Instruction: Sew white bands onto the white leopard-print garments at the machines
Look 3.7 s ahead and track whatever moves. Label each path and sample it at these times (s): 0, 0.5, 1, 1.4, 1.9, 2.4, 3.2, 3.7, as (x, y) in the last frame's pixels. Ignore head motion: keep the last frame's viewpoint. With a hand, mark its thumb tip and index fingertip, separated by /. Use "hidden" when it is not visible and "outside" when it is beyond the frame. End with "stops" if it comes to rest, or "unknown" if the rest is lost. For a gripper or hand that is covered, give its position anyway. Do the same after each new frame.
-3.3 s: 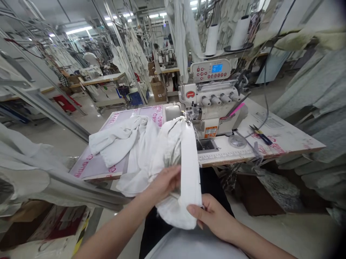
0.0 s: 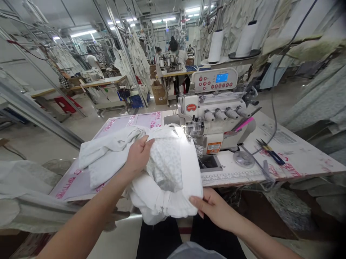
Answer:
white leopard-print garment with white band: (154, 165) (151, 162) (150, 160) (154, 186) (154, 179) (155, 166) (152, 154) (158, 177)
left hand: (153, 140)/(149, 148) (163, 137)/(164, 136) (180, 167)/(180, 172) outside (173, 171)/(166, 162) (155, 147)/(157, 150) (180, 164)/(180, 170) outside
right hand: (190, 197)/(198, 211) (186, 158)/(191, 167) (187, 156)/(194, 164) (176, 258)/outside (187, 246)/outside (187, 205)/(194, 223) (185, 155)/(193, 166) (181, 230)/(190, 248)

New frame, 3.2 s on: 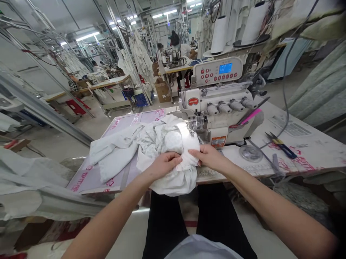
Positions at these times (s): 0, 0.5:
white leopard-print garment with white band: (156, 150) (162, 171)
left hand: (183, 158)/(184, 165) (194, 255)/outside
right hand: (188, 149)/(196, 160) (185, 221)/(194, 238)

